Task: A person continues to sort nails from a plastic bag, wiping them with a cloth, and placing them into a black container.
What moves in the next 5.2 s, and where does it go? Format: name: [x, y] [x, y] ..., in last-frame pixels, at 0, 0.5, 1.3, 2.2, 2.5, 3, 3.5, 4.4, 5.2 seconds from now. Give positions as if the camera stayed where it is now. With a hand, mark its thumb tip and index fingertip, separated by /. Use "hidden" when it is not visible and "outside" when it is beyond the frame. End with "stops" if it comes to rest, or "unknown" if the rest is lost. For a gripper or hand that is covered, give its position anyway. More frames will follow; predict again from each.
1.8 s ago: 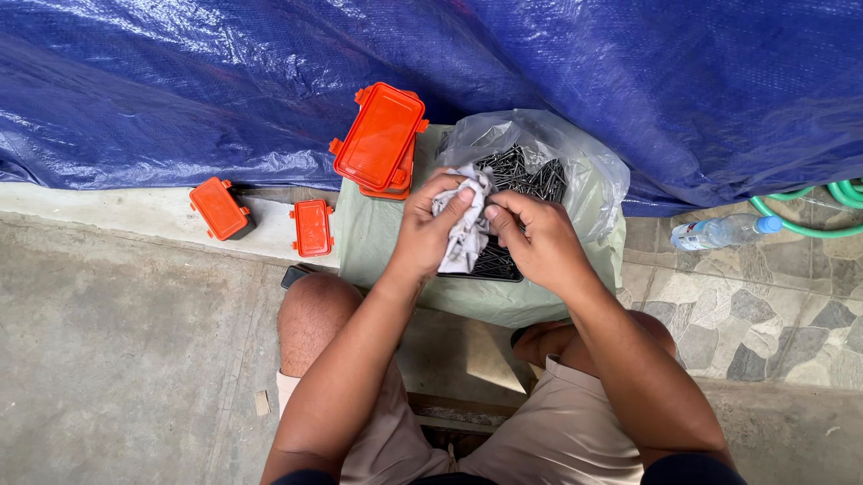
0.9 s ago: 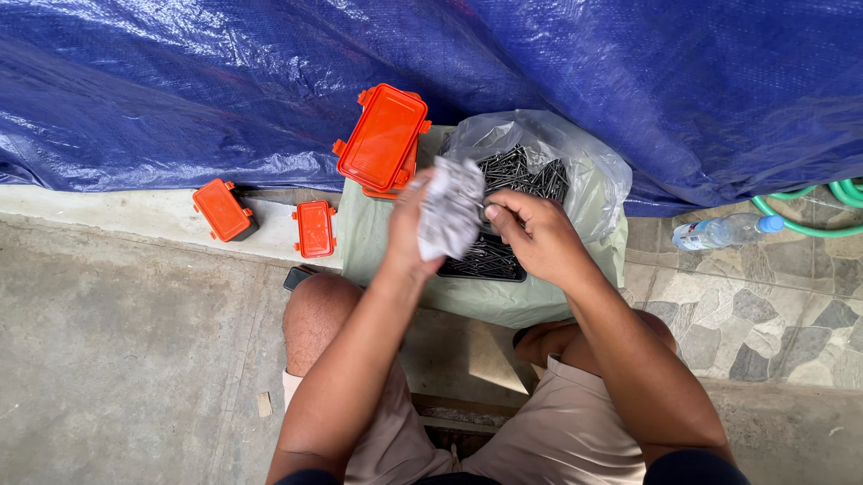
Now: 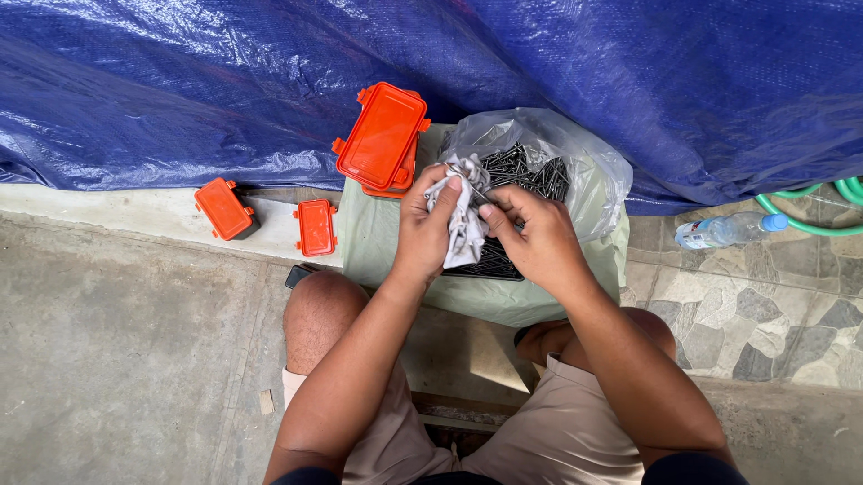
white cloth rag: [461, 213] [454, 212] [487, 252] [467, 214] [448, 196] [428, 188] [423, 184] [422, 185] [440, 185]
metal nail: [475, 189] [471, 189] [487, 202] [481, 202] [511, 165] hidden hidden hidden hidden
left hand: [457, 177]/[464, 175] [459, 180]/[461, 173] [506, 230]/[510, 226] [457, 187]/[459, 198] [436, 171]/[428, 146] [416, 171]/[398, 141] [426, 175]/[424, 159] [412, 193]/[406, 167] [403, 167]/[411, 147]
right hand: [489, 205]/[482, 205] [491, 209]/[484, 214] [500, 196]/[498, 202] [485, 206]/[483, 200] [525, 185]/[517, 172] [483, 249]/[478, 236] [521, 179]/[516, 176] [491, 185]/[492, 191] [537, 183]/[524, 183]

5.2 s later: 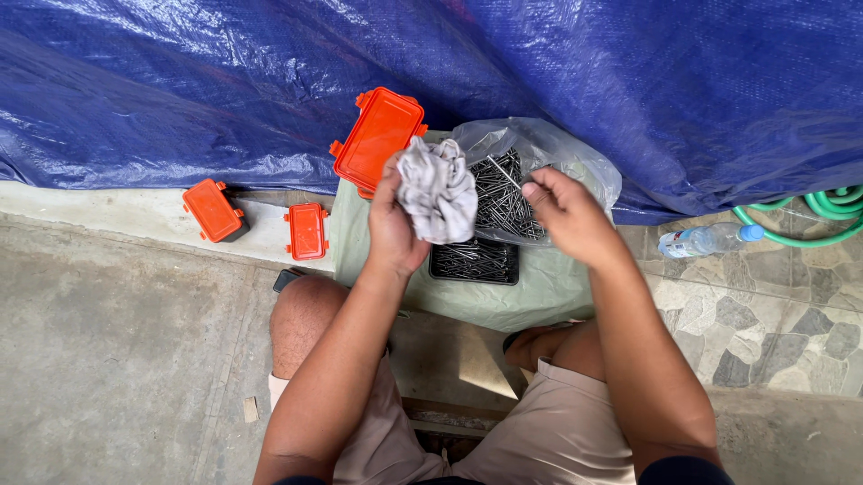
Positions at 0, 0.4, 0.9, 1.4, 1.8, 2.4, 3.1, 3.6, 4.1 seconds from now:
white cloth rag: [438, 189] [459, 201] [458, 211] [461, 218] [461, 218] [465, 227] [461, 264] [438, 228] [460, 217]
metal nail: [504, 172] [487, 176] [464, 181] [459, 183] [455, 186] [449, 189] hidden hidden hidden
left hand: [402, 170]/[410, 150] [436, 192]/[450, 172] [436, 178]/[440, 166] [457, 187]/[456, 172] [453, 182]/[452, 171] [468, 186]/[468, 185] [489, 239]/[486, 233] [436, 182]/[439, 181] [429, 178]/[426, 159]
right hand: [532, 188]/[519, 188] [482, 197]/[478, 190] [493, 198]/[485, 202] [487, 208]/[477, 213] [486, 206]/[481, 214] [483, 210]/[483, 220] [545, 169]/[548, 176] [477, 246]/[483, 229] [473, 228]/[475, 206]

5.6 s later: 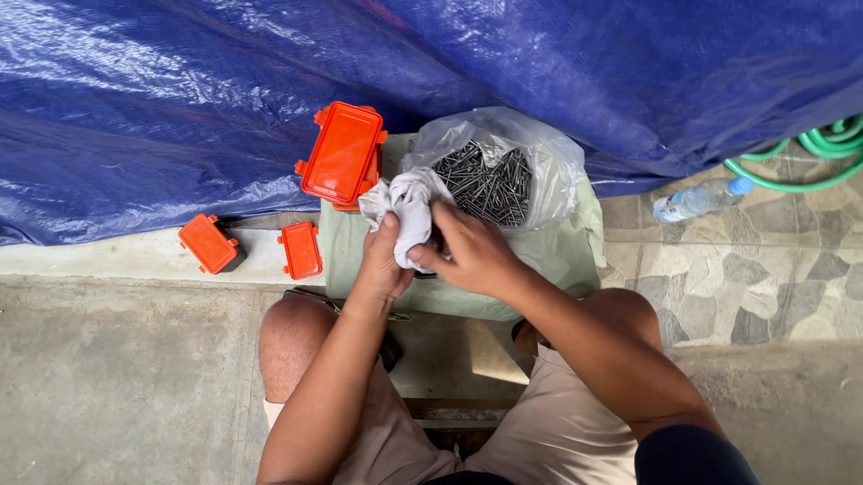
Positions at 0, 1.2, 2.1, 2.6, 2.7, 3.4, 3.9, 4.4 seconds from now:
white cloth rag: [409, 209] [412, 220] [405, 216] [403, 215] [404, 216] [405, 212] [427, 205] [410, 224]
left hand: [396, 213]/[410, 204] [407, 180]/[415, 189] [401, 177]/[408, 184] [400, 177]/[408, 183] [400, 178]/[408, 184] [395, 172]/[408, 176] [428, 208]/[430, 187] [429, 210]/[427, 198]
right hand: [409, 252]/[429, 226] [502, 165]/[506, 161] [521, 157]/[535, 156] [511, 156]/[532, 156] [503, 155]/[529, 155] [513, 182]/[525, 181] [448, 209]/[445, 211] [443, 233]/[443, 227]

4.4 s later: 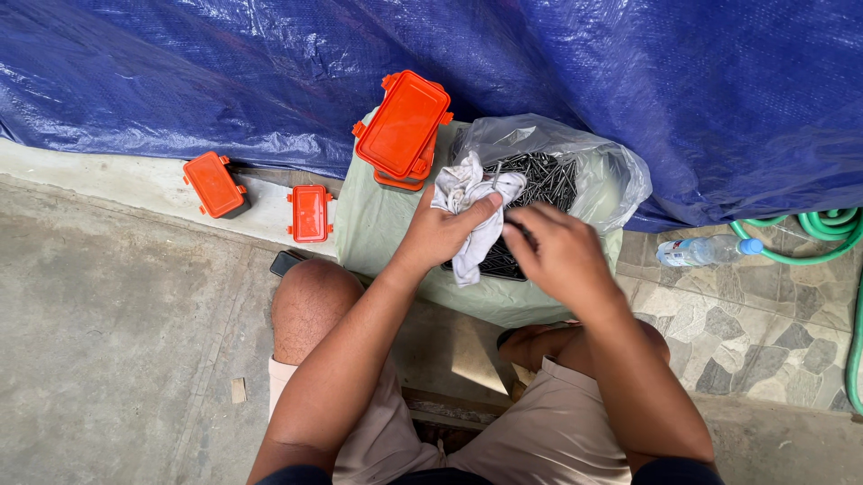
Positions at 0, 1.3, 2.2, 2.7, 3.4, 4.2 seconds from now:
white cloth rag: [473, 212] [465, 201] [468, 209] [447, 180] [435, 188] [476, 209]
metal nail: hidden [571, 170] [531, 175] [507, 178] [496, 180] hidden
left hand: [498, 201]/[497, 189] [466, 194]/[473, 194] [487, 194]/[484, 186] [456, 163]/[449, 152] [444, 171]/[435, 163] [493, 197]/[492, 178]
right hand: [507, 228]/[506, 222] [618, 170]/[619, 168] [497, 215]/[499, 211] [526, 207]/[532, 210] [517, 215]/[521, 209] [501, 214]/[501, 207]

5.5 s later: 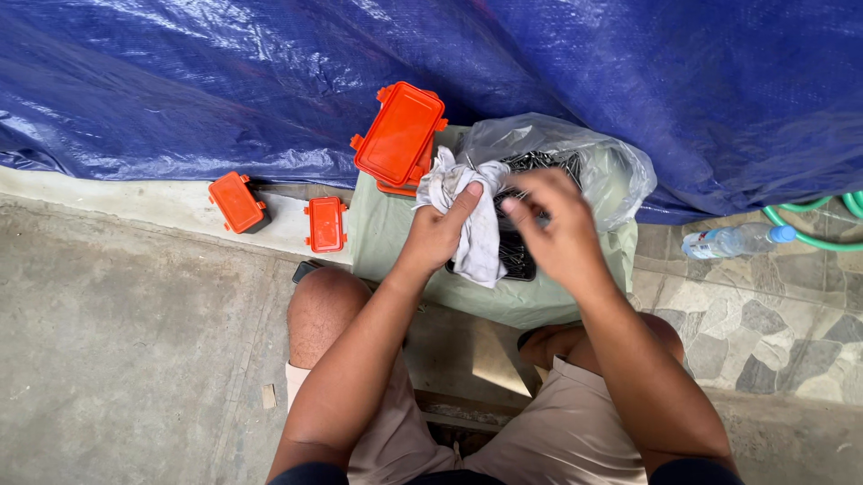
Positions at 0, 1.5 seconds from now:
right hand: [510, 199]/[502, 177] [540, 195]/[546, 213]

